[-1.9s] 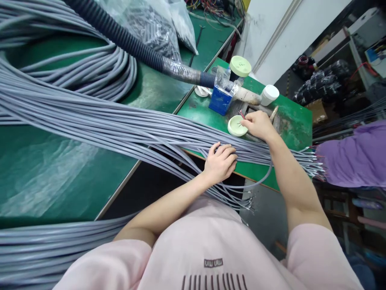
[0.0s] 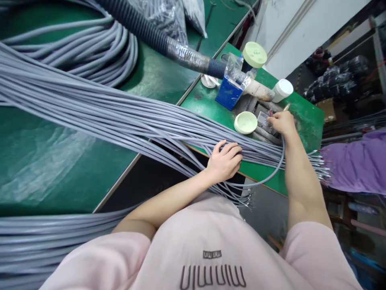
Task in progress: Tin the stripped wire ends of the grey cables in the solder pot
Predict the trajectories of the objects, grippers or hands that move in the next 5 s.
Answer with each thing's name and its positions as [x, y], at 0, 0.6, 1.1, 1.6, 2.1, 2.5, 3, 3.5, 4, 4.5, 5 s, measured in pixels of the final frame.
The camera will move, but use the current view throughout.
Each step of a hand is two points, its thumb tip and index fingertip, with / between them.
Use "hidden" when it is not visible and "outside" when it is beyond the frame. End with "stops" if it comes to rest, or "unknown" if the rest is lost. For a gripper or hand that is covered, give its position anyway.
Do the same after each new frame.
grey cable with stripped wires: [283, 155] [285, 152] [279, 188] [273, 193] [271, 170] [275, 166] [280, 155] [282, 155] [270, 190] [263, 189] [261, 187]
left hand: [239, 162]/[242, 159] [239, 162]/[242, 159] [239, 163]/[242, 160] [240, 163]/[242, 160] [239, 163]/[242, 160] [240, 163]/[242, 160] [240, 163]/[243, 160] [239, 162]/[243, 159] [255, 170]/[255, 162] [264, 173]/[259, 177] [265, 189]/[265, 190]
right hand: [268, 119]/[271, 123] [271, 118]/[274, 124] [274, 157]/[274, 172] [270, 165]/[266, 174] [250, 121]/[252, 127] [253, 118]/[256, 124] [269, 117]/[271, 123] [271, 117]/[272, 124] [270, 165]/[263, 172] [260, 190]/[252, 192] [262, 191]/[258, 194]

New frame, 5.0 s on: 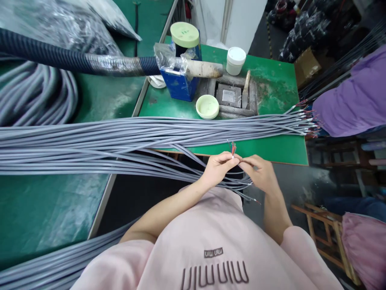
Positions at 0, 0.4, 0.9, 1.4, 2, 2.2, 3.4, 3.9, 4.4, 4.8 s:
grey cable with stripped wires: [238, 160] [241, 172] [233, 179] [231, 181] [224, 179] [273, 181] [253, 107] [277, 90] [266, 89] [275, 92]
left hand: [240, 161]/[242, 163] [243, 173]/[246, 171] [234, 167]/[238, 169] [229, 161]/[234, 163] [219, 152]/[225, 154] [217, 155]/[223, 150] [208, 150]/[209, 137] [206, 148]/[208, 137] stops
right hand: [241, 164]/[240, 169] [240, 157]/[238, 157] [248, 149]/[248, 152] [236, 157]/[232, 156] [222, 175]/[214, 169] [247, 147]/[240, 138] [199, 78]/[205, 89] [238, 53]/[238, 69] [237, 63]/[239, 74] [240, 63]/[238, 75]

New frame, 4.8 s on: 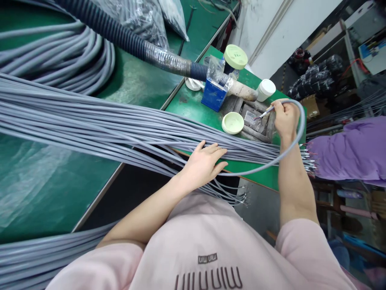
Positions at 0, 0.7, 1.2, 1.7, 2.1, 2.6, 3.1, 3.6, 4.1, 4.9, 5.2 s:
grey cable with stripped wires: [299, 135] [245, 199] [245, 203] [249, 203] [248, 201] [248, 196] [247, 199] [247, 202] [247, 201] [246, 201] [249, 197]
left hand: [226, 164]/[229, 153] [250, 182]/[246, 194] [251, 187]/[246, 200] [253, 193]/[246, 204] [250, 189]/[242, 196] [250, 182]/[244, 192] [250, 187]/[243, 195] [250, 191]/[242, 198] [249, 190]/[240, 196] [247, 183]/[246, 183] [246, 178]/[243, 179]
right hand: [277, 101]/[270, 108] [247, 210]/[241, 210] [250, 216]/[241, 214] [245, 204]/[241, 205] [246, 202]/[242, 204] [247, 198]/[242, 200] [247, 200]/[242, 204] [247, 202]/[239, 205] [247, 201]/[240, 205] [246, 200]/[239, 205] [248, 196]/[241, 201]

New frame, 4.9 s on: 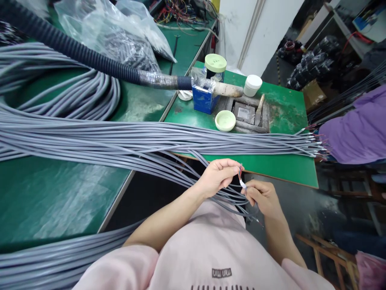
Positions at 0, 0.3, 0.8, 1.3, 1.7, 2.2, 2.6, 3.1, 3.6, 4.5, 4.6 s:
grey cable with stripped wires: [245, 188] [248, 184] [250, 171] [250, 151] [260, 162] [260, 160] [273, 151] [270, 151] [266, 148] [236, 170] [237, 171]
left hand: [241, 168]/[241, 170] [239, 164]/[238, 167] [240, 163]/[236, 167] [232, 148]/[231, 151] [219, 149]/[221, 146] [219, 149]/[222, 146] [218, 150]/[222, 146] [218, 149]/[222, 146] [221, 150]/[222, 146] [235, 160]/[235, 170] [236, 160]/[237, 171]
right hand: [246, 188]/[242, 195] [249, 185]/[244, 191] [245, 166]/[239, 161] [240, 147]/[242, 151] [230, 117]/[235, 122] [226, 121]/[230, 122] [249, 110]/[253, 113] [248, 113]/[251, 115] [244, 121]/[244, 108] [231, 171]/[234, 145] [231, 172]/[235, 145]

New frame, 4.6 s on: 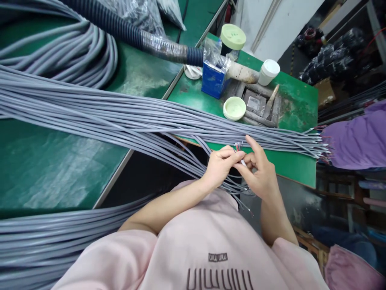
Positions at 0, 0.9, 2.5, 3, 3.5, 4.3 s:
grey cable with stripped wires: [244, 164] [268, 220] hidden hidden hidden hidden
grey cable with stripped wires: hidden hidden [275, 176] [256, 176] stops
left hand: [244, 153]/[243, 163] [237, 150]/[238, 147] [274, 185]/[272, 179] [260, 178]/[254, 179] [256, 158]/[245, 162] [249, 162]/[253, 159]
right hand: [237, 164]/[246, 137] [284, 200]/[293, 188] [268, 185]/[256, 177] [252, 183]/[248, 182] [250, 180]/[245, 178] [251, 179]/[246, 178]

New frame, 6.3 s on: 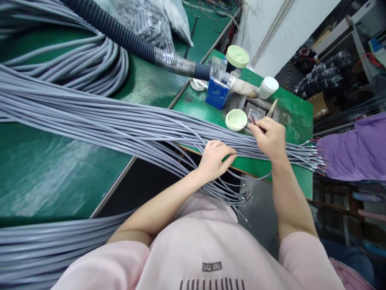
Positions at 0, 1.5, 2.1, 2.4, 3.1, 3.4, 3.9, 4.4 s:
grey cable with stripped wires: [265, 176] [269, 164] [269, 165] [278, 167] [263, 174] [253, 185] [259, 188] [257, 193]
left hand: [237, 158]/[238, 157] [232, 159]/[234, 158] [232, 159]/[234, 158] [232, 159]/[234, 158] [256, 167]/[255, 167] [254, 167]/[249, 174] [262, 183]/[262, 183] [262, 196]/[261, 196]
right hand: [249, 125]/[251, 134] [262, 115]/[263, 117] [261, 115]/[263, 118] [269, 118]/[273, 127] [258, 165]/[259, 179] [256, 187]/[249, 193] [265, 180]/[265, 175] [287, 161]/[282, 171]

